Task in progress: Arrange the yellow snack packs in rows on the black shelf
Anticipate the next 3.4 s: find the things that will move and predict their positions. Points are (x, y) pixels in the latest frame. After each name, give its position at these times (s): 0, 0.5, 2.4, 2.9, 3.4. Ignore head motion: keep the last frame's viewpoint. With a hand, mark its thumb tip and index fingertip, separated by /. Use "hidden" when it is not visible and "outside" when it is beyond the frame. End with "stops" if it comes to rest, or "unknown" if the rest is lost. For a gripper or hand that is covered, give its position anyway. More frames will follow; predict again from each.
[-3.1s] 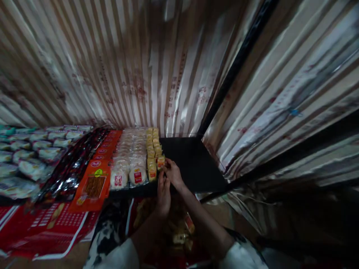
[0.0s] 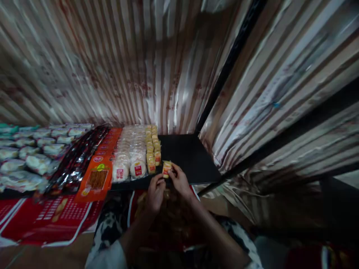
yellow snack pack: (167, 169) (159, 163) stops
left hand: (164, 181)/(163, 175) (162, 179)/(161, 172) (164, 198)/(168, 195) (164, 202)/(166, 196) (169, 197)/(172, 192)
right hand: (168, 171)/(167, 164) (162, 165)/(161, 156) (171, 198)/(167, 195) (168, 195)/(170, 196) (171, 197)/(171, 194)

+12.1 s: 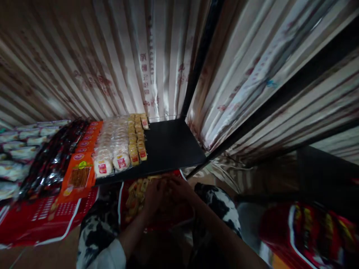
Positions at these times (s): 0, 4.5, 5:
right hand: (169, 181)/(165, 179) (162, 181)/(157, 180) unknown

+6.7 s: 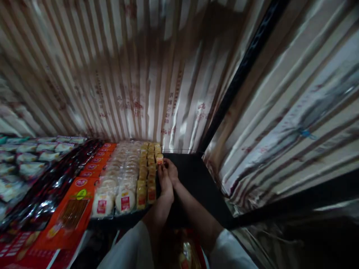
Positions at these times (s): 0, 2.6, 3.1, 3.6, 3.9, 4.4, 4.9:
yellow snack pack: hidden hidden hidden (170, 248) (175, 214) (163, 168) (159, 163)
left hand: (163, 168)/(163, 164) outside/(148, 251) unknown
right hand: (161, 165)/(161, 161) (163, 243)/(160, 238) unknown

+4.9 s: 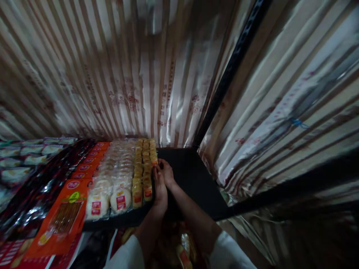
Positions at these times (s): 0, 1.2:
left hand: (159, 174)/(155, 167) (163, 187)/(160, 179)
right hand: (156, 166)/(156, 163) (164, 174)/(161, 165)

